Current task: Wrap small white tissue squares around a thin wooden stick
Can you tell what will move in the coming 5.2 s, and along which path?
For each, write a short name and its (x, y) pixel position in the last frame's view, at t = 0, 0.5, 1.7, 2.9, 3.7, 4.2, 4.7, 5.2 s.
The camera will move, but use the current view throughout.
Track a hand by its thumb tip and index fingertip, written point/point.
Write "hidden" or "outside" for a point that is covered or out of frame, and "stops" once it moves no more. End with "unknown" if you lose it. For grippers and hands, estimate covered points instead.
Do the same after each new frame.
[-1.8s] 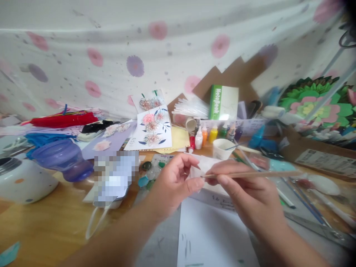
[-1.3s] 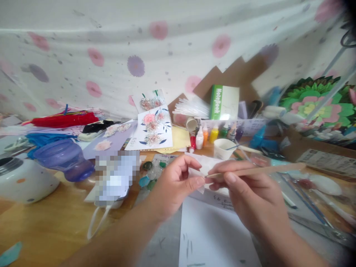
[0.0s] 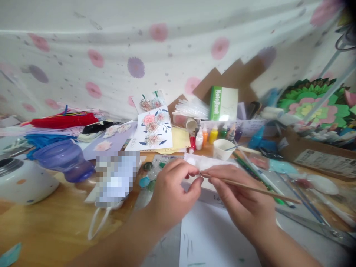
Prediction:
thin wooden stick: (250, 188) (251, 189) (273, 155) (268, 182) (268, 177) (267, 184) (271, 178) (273, 181)
small white tissue square: hidden hidden hidden (197, 180) (197, 177) (195, 179) (200, 180) (199, 188)
left hand: (195, 177)/(199, 178) (196, 172)/(197, 180) (186, 166)/(187, 174) (204, 172)/(198, 185) (203, 174)/(200, 178) (201, 180)/(202, 181) (202, 173)/(199, 186) (204, 181)/(205, 188)
right hand: (214, 179)/(204, 174) (213, 182)/(205, 177) (237, 155)/(234, 157) (224, 183)/(219, 179) (225, 179)/(221, 179) (224, 183)/(218, 181) (227, 179)/(224, 178) (234, 183)/(230, 180)

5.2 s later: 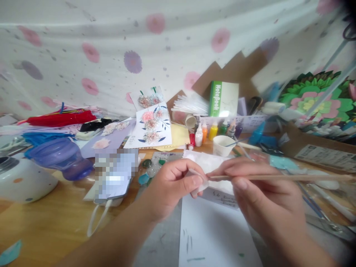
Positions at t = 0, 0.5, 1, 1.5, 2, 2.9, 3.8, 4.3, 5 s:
thin wooden stick: (275, 177) (277, 181) (274, 188) (274, 187) (272, 184) (262, 157) (256, 150) (254, 150) (296, 211)
small white tissue square: (198, 185) (201, 188) (202, 194) (203, 194) (202, 188) hidden hidden hidden hidden
left hand: (203, 178)/(204, 185) (207, 186)/(206, 192) (212, 194)/(208, 199) (211, 193)/(208, 191) (211, 189)/(198, 179) (191, 168)/(188, 174) (186, 169)/(186, 175) (188, 172)/(196, 171) (194, 172)/(205, 176)
right hand: (234, 180)/(230, 177) (229, 185)/(226, 182) (224, 188)/(221, 189) (224, 190)/(220, 191) (223, 184)/(216, 186) (226, 159)/(220, 161) (226, 152)/(221, 156) (232, 156)/(230, 160) (271, 207)/(263, 195)

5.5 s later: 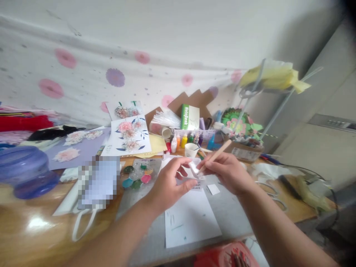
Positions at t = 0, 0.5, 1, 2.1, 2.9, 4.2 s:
thin wooden stick: (214, 156) (194, 146) (197, 150) (199, 150) (202, 151) (207, 159)
small white tissue square: (194, 168) (182, 161) (178, 161) (177, 170) (179, 163) (176, 157)
left hand: (194, 178)/(191, 163) (177, 160)/(177, 167) (174, 159)/(174, 161) (177, 162)/(175, 171) (179, 163)/(177, 161) (179, 162)/(171, 162)
right hand: (204, 162)/(202, 165) (187, 151)/(186, 154) (187, 156)/(186, 156) (188, 157)/(187, 156) (188, 158)/(186, 157) (187, 163)/(182, 161)

